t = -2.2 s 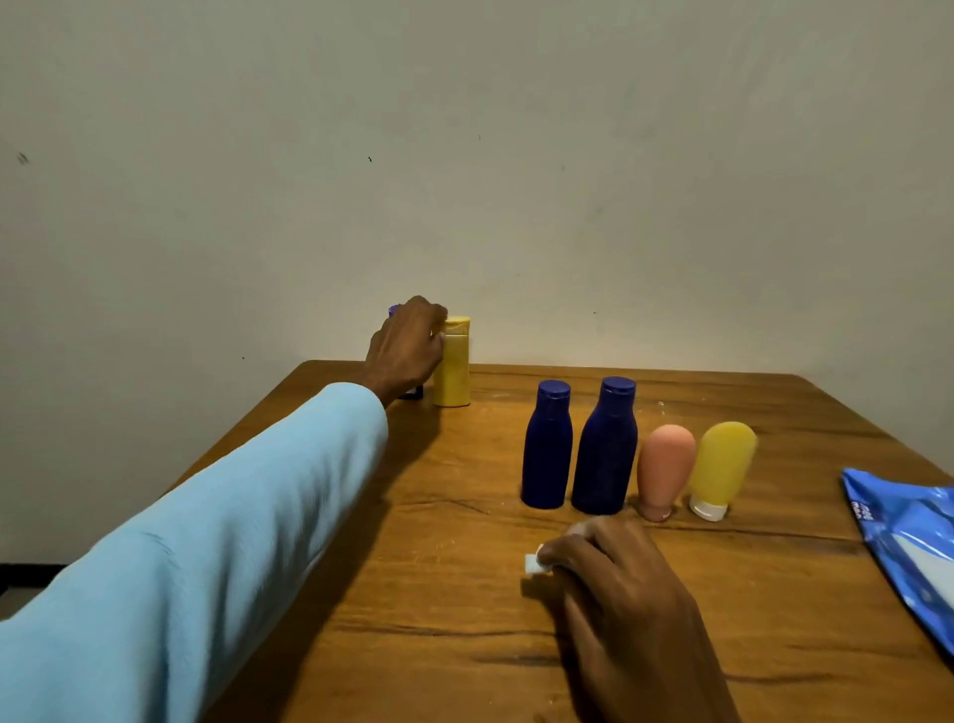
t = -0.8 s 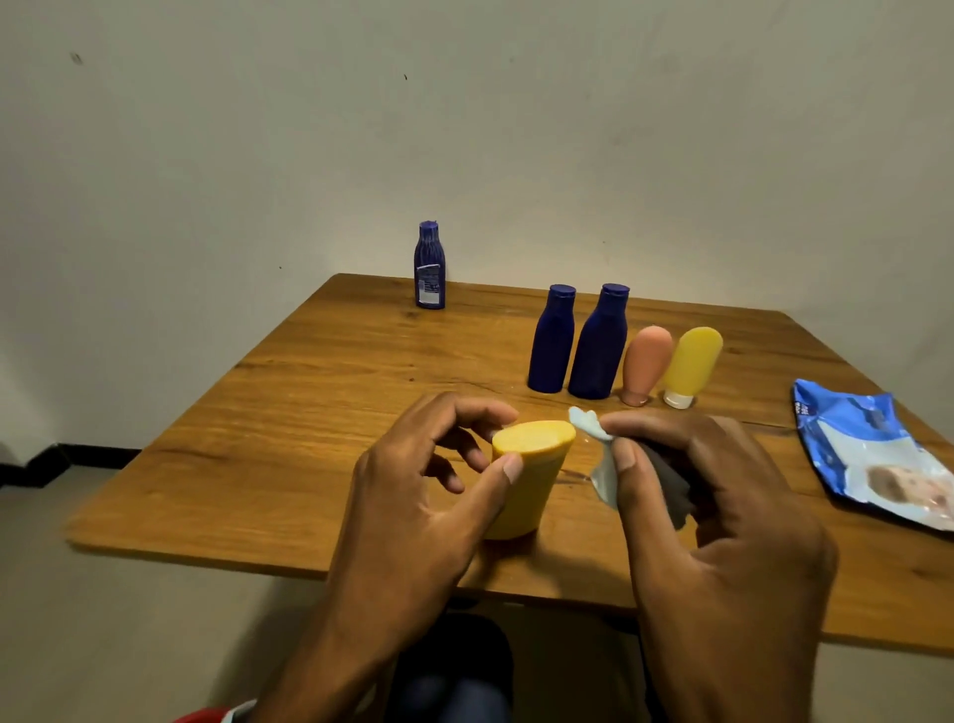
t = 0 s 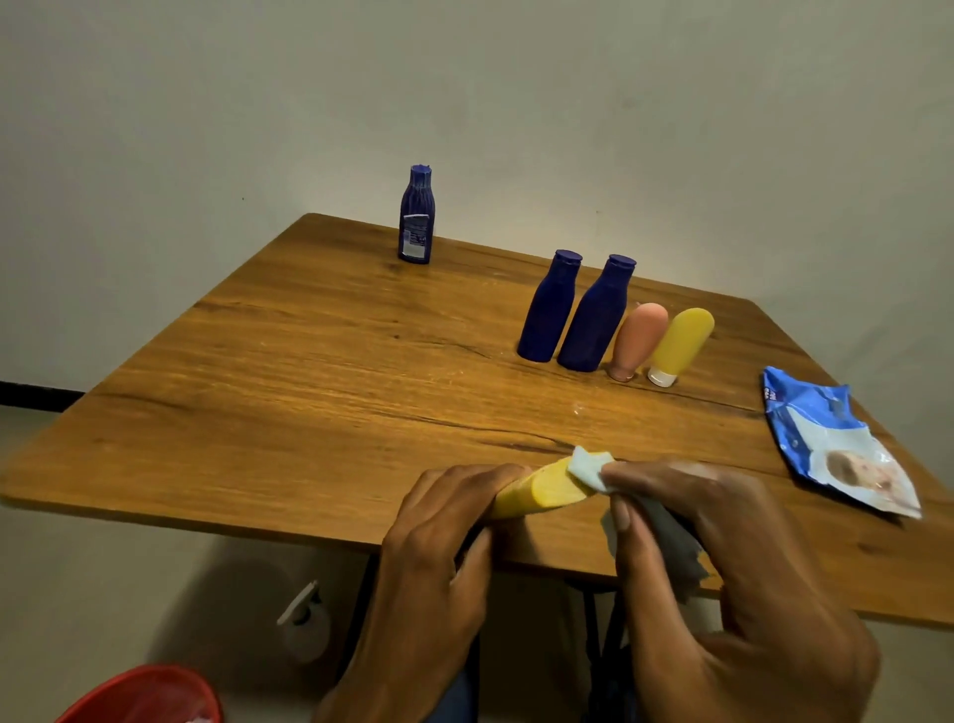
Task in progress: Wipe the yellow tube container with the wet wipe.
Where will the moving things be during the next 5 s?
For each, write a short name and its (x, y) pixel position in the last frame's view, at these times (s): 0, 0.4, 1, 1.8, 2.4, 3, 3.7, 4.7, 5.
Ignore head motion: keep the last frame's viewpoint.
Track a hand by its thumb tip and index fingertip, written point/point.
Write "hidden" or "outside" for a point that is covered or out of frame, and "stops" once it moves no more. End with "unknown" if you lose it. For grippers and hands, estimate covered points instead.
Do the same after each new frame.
yellow container with flat yellow cap: (534, 492) (547, 502) (538, 500) (538, 534) (535, 538) (546, 549) (532, 537) stops
white wet wipe: (626, 504) (611, 523) (641, 504) (630, 592) (640, 582) (651, 556) (640, 597) (648, 545) (622, 562)
left hand: (485, 529)/(525, 462) (489, 531)/(523, 475) (482, 525)/(518, 474) (474, 538)/(513, 475) (474, 538)/(518, 480) (480, 552)/(528, 484) (461, 537)/(509, 477) (468, 528)/(506, 474) (472, 525)/(503, 473)
right hand: (622, 518)/(602, 457) (589, 529)/(573, 479) (639, 495)/(629, 466) (616, 584)/(609, 561) (626, 583)/(613, 557) (628, 552)/(616, 535) (614, 595)/(603, 581) (634, 534)/(620, 522) (601, 559)/(583, 538)

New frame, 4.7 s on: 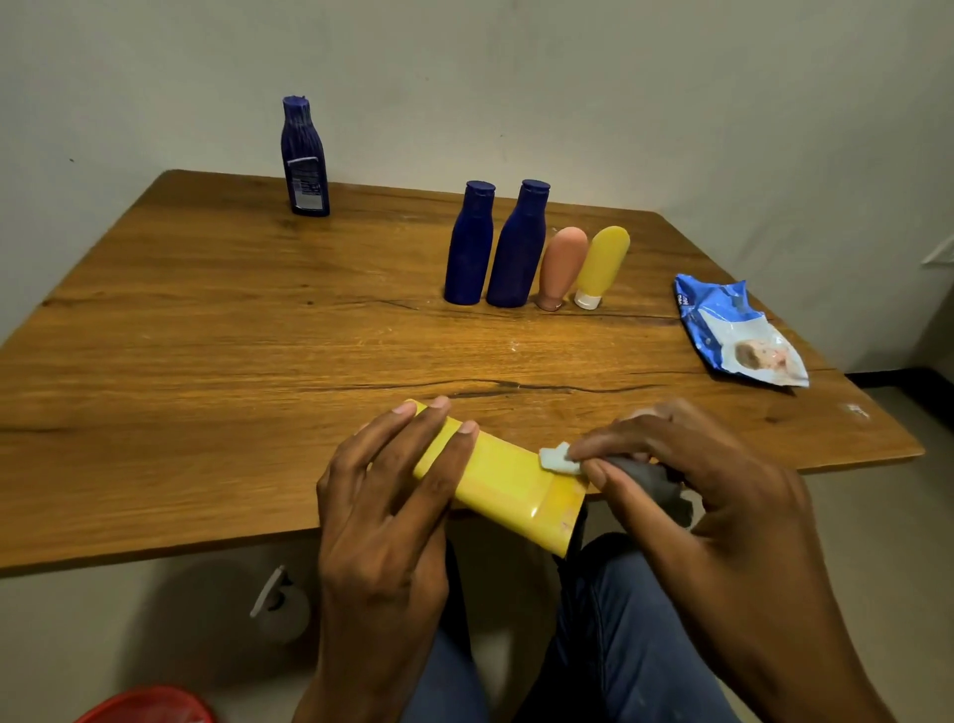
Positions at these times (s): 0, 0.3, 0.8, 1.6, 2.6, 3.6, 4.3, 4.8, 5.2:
yellow container with flat yellow cap: (496, 477) (491, 475) (490, 480) (478, 472) (494, 433) (507, 431) (511, 433) (534, 425) (530, 432)
white wet wipe: (604, 470) (583, 491) (563, 506) (533, 534) (540, 501) (558, 385) (570, 363) (536, 479) (538, 472)
left hand: (428, 490)/(456, 429) (431, 486)/(453, 429) (438, 491)/(469, 432) (450, 487)/(440, 395) (516, 514)/(478, 412) (504, 503)/(484, 414) (495, 499)/(487, 411) (503, 504)/(499, 409) (489, 504)/(503, 418)
right hand: (590, 461)/(576, 454) (563, 493)/(543, 478) (553, 512)/(527, 498) (515, 541)/(509, 524) (528, 509)/(520, 487) (555, 395)/(541, 375) (561, 369)/(555, 345) (535, 481)/(519, 467) (539, 475)/(524, 454)

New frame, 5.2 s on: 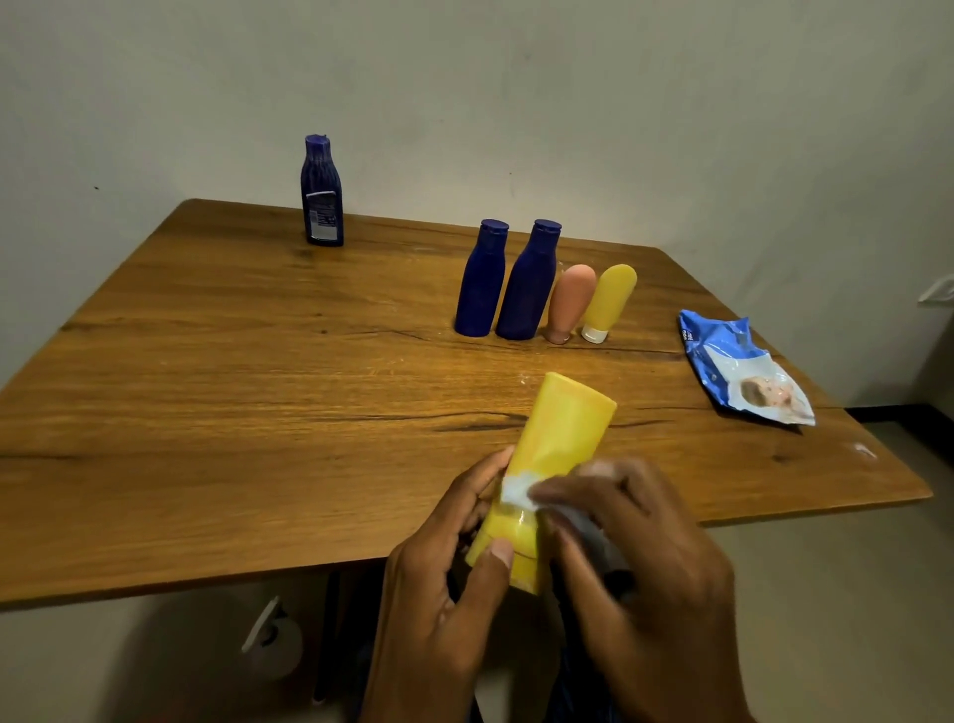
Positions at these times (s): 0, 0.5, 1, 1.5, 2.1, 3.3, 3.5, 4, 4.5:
white wet wipe: (555, 513) (593, 429) (556, 516) (621, 458) (645, 479) (538, 533) (640, 482) (587, 517) (540, 533)
left hand: (503, 544)/(519, 456) (507, 544)/(512, 447) (547, 556)/(510, 448) (506, 546)/(487, 523) (459, 533)/(478, 532) (531, 550)/(489, 458) (530, 548)/(482, 455) (525, 538)/(488, 459) (540, 548)/(502, 465)
right hand: (555, 515)/(541, 493) (589, 451)/(580, 416) (554, 522)/(540, 494) (619, 478)/(619, 444) (649, 487)/(650, 457) (532, 535)/(529, 514) (627, 493)/(627, 461) (577, 520)/(572, 495) (521, 532)/(512, 514)

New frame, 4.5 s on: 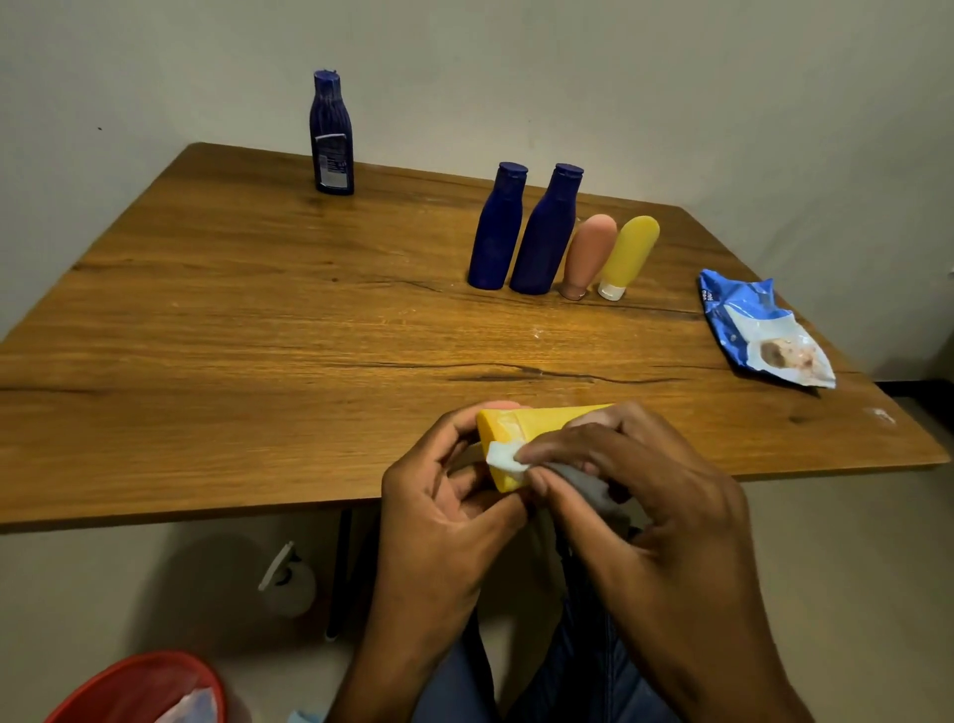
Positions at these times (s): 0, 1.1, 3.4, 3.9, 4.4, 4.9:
yellow container with flat yellow cap: (559, 429) (558, 442) hidden hidden hidden (570, 445)
white wet wipe: (555, 473) (560, 499) hidden hidden hidden (669, 428)
right hand: (535, 472)/(527, 453) (550, 505)/(537, 482) unknown

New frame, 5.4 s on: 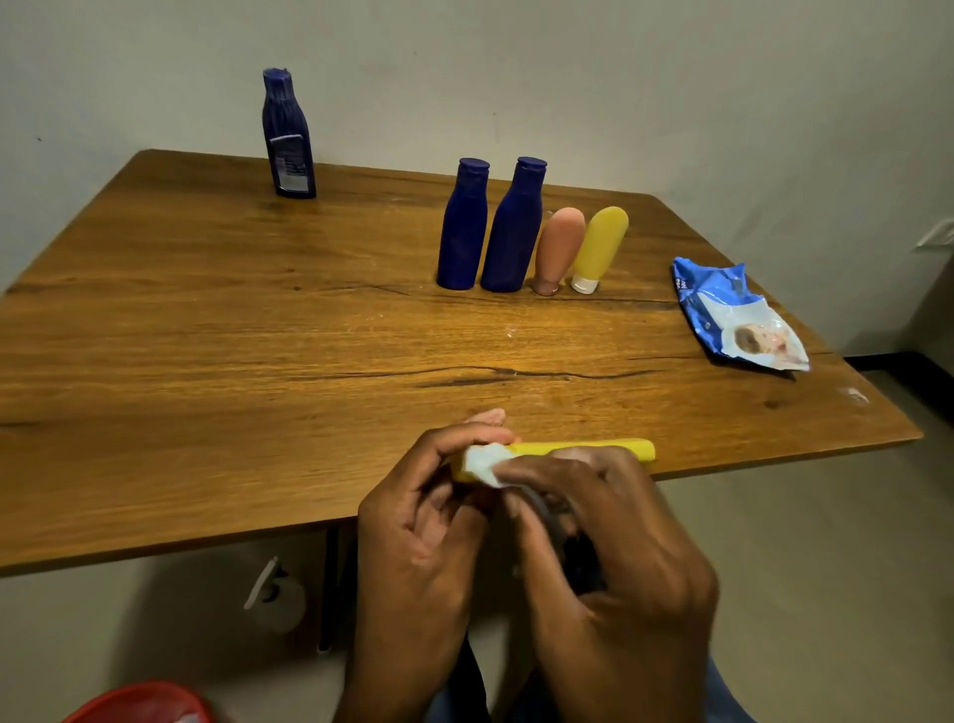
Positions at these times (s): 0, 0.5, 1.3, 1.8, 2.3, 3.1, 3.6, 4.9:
yellow container with flat yellow cap: (555, 452) (553, 444) (551, 460) (526, 487) (542, 484) (548, 473) (570, 456) (576, 466)
white wet wipe: (516, 486) (533, 486) (518, 494) (547, 451) (576, 451) (581, 451) (551, 489) (569, 485)
left hand: (504, 477)/(507, 441) (506, 512)/(500, 458) (513, 541)/(498, 423) (506, 555)/(509, 427) (506, 553)/(507, 427) (503, 546)/(480, 400) (480, 525)/(525, 449) (527, 544)/(532, 447)
right hand: (521, 493)/(510, 468) (529, 488)/(524, 466) (511, 500)/(501, 470) (537, 444)/(528, 422) (564, 449)/(567, 433) (574, 469)/(574, 436) (557, 494)/(549, 473) (570, 482)/(561, 461)

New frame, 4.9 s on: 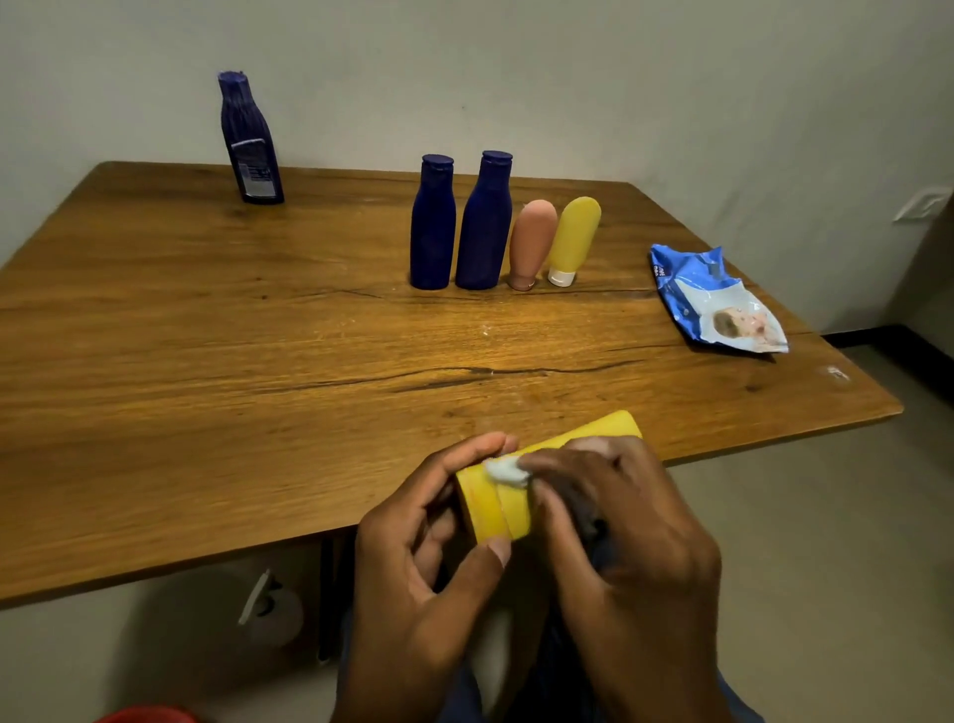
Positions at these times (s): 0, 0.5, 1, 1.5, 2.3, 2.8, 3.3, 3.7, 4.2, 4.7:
yellow container with flat yellow cap: (549, 465) (538, 458) (532, 465) (528, 478) (495, 500) (418, 409) (339, 210) (357, 220) (364, 229) (366, 230)
white wet wipe: (543, 486) (519, 474) (617, 414) (575, 433) (533, 487) (567, 425) (466, 353) stops
left hand: (502, 548)/(503, 449) (518, 539)/(495, 430) (492, 545)/(485, 438) (478, 521)/(487, 419) (467, 493)/(481, 510) (402, 443)/(378, 402) (346, 158)/(344, 134) (362, 162)/(364, 144) (359, 173)/(369, 152) (361, 195)/(357, 163)
right hand: (543, 482)/(533, 462) (516, 483)/(505, 461) (617, 426)/(610, 399) (570, 448)/(563, 415) (538, 497)/(520, 478) (557, 434)/(543, 388) (462, 342)/(451, 328) (465, 343)/(455, 328) (461, 352)/(449, 336) (461, 351)/(449, 337)

